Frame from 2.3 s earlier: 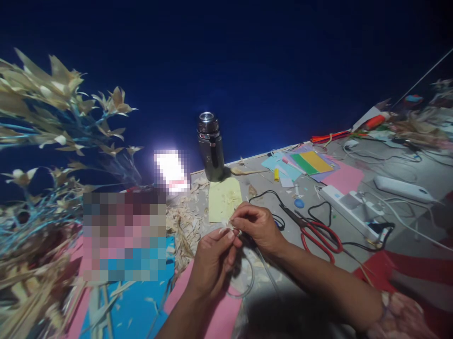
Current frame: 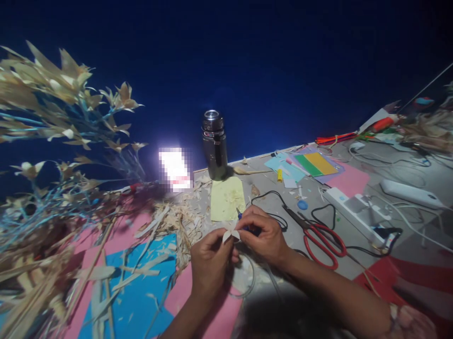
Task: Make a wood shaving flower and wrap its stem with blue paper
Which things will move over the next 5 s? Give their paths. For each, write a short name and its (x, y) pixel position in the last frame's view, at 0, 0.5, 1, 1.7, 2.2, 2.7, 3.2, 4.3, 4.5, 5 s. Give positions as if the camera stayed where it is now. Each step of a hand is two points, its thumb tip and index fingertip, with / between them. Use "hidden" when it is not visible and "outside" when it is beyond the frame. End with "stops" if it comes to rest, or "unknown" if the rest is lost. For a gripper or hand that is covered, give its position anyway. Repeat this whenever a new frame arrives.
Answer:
pale wood shaving flower: (231, 233) (232, 234) (232, 235) (235, 235) (238, 236) (238, 237) (238, 237) (238, 240) (240, 242) (236, 235)
left hand: (235, 235)/(237, 237) (232, 238)/(237, 239) (232, 238)/(239, 244) (242, 237)/(241, 244) (246, 238)/(242, 249) (247, 242)/(244, 246) (249, 239)/(245, 250) (241, 241)/(242, 253) (242, 241)/(244, 256) (238, 241)/(242, 252)
right hand: (236, 230)/(235, 233) (237, 232)/(234, 234) (237, 234)/(235, 236) (242, 231)/(240, 234) (247, 226)/(245, 231) (242, 230)/(244, 236) (242, 231)/(243, 237) (242, 233)/(246, 239) (244, 233)/(246, 239) (244, 234)/(242, 238)

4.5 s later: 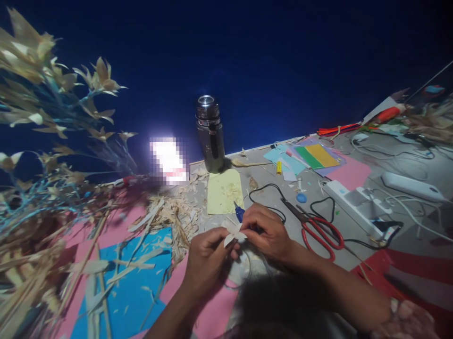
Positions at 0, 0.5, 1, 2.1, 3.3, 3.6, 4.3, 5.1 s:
pale wood shaving flower: (235, 236) (232, 230) (230, 232) (237, 239) (233, 237) (231, 236) (226, 228) (233, 230)
left hand: (237, 236)/(239, 251) (233, 235)/(238, 247) (231, 237)/(236, 243) (243, 245)/(240, 244) (241, 240)/(236, 243) (240, 238)/(235, 242) (228, 231)/(223, 229) (230, 232)/(232, 232)
right hand: (239, 227)/(242, 233) (239, 228)/(237, 233) (238, 237)/(231, 237) (243, 236)/(242, 243) (238, 232)/(243, 244) (236, 231)/(239, 243) (231, 232)/(234, 232) (234, 230)/(235, 233)

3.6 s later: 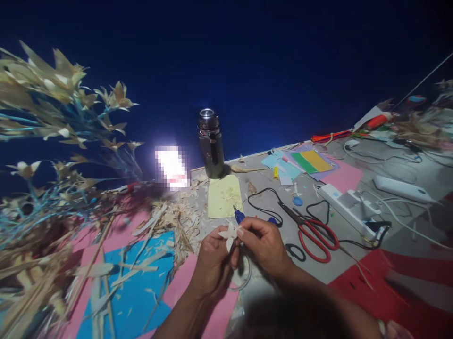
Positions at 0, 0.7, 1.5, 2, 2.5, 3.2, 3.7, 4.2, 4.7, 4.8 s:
pale wood shaving flower: (231, 235) (226, 229) (233, 231) (233, 233) (233, 233) (233, 230) (227, 228) (226, 226) (228, 229) (232, 230)
left hand: (239, 237)/(235, 242) (228, 231)/(224, 230) (230, 233)/(232, 233) (233, 233)/(234, 236) (239, 235)/(235, 240) (238, 235)/(231, 232) (233, 232)/(228, 232) (230, 226)/(227, 230) (236, 228)/(229, 236) (239, 230)/(232, 235)
right hand: (236, 230)/(239, 242) (231, 232)/(234, 232) (234, 231)/(235, 234) (239, 232)/(237, 237) (240, 233)/(240, 237) (234, 228)/(237, 229) stops

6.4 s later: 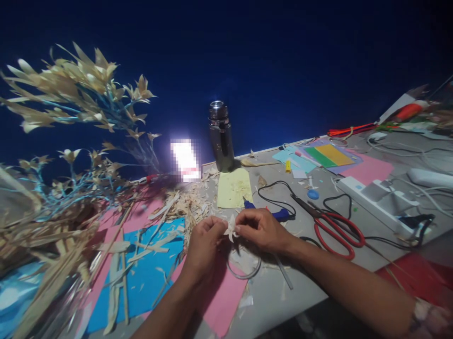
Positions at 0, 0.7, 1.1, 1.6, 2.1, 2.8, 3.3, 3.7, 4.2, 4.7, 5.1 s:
pale wood shaving flower: (231, 229) (228, 229) (229, 229) (227, 229) (230, 228) (236, 227) (238, 231) (237, 227) (240, 235) (240, 239) (240, 241)
left hand: (232, 224)/(223, 231) (229, 222)/(223, 227) (227, 224)/(225, 225) (227, 223)/(221, 231) (226, 222)/(221, 227) (240, 229)/(233, 226) (236, 231)/(240, 235) (236, 231)/(235, 235) (242, 241)/(236, 242) (242, 245)/(238, 246) (242, 245)/(239, 244)
right hand: (237, 230)/(236, 233) (234, 225)/(234, 232) (234, 226)/(234, 232) (234, 230)/(233, 233) (238, 226)/(238, 232) (236, 221)/(236, 230) (235, 229)/(237, 231) (236, 233)/(238, 227) (237, 237)/(239, 232) (236, 241)/(240, 236) (236, 242)/(240, 238)

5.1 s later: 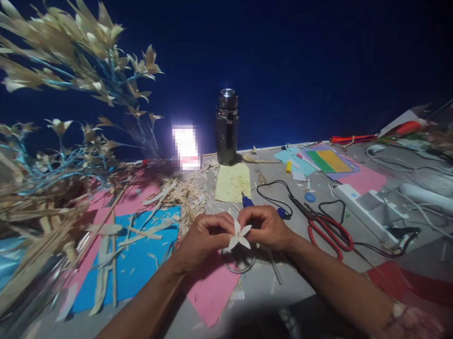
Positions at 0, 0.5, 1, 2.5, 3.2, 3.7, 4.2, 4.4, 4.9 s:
pale wood shaving flower: (239, 235) (239, 225) (237, 226) (231, 220) (228, 219) (218, 213) (219, 209) (215, 214) (194, 212)
left hand: (241, 240)/(238, 239) (240, 228)/(237, 230) (243, 233)/(234, 231) (238, 223)/(232, 233) (235, 224)/(232, 226) (225, 214)/(213, 216) (228, 217)/(221, 214) (226, 214)/(214, 215) (198, 213)/(194, 222)
right hand: (235, 236)/(239, 233) (238, 230)/(240, 225) (237, 233)/(238, 232) (232, 227)/(236, 231) (234, 227)/(236, 227) (248, 204)/(250, 209) (249, 194)/(253, 203) (263, 174)/(268, 196) (230, 170)/(229, 174)

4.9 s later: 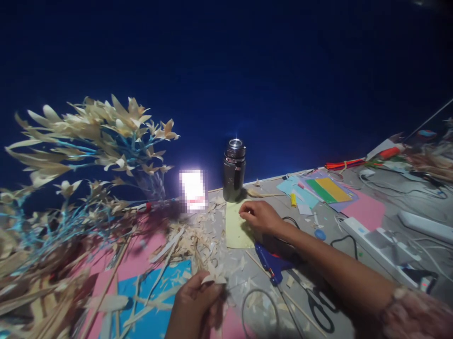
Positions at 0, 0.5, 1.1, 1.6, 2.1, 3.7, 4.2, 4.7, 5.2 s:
pale wood shaving flower: (214, 276) (204, 277) (201, 274) (210, 269) (228, 290) (233, 292) (231, 302) (233, 294) (240, 281)
left hand: (221, 281)/(214, 287) (210, 282)/(204, 288) (204, 274)/(200, 283) (221, 268)/(216, 278) (236, 288)/(223, 294) (245, 299)/(238, 307) (247, 305)/(239, 317) (242, 297)/(234, 299) (250, 287)/(238, 284)
right hand: (243, 215)/(241, 218) (221, 215)/(222, 209) (218, 210)/(217, 211) (220, 273)/(216, 258) (245, 279)/(238, 276) (256, 295)/(253, 308) (262, 310)/(259, 320) (254, 312)/(246, 319) (257, 288)/(250, 291)

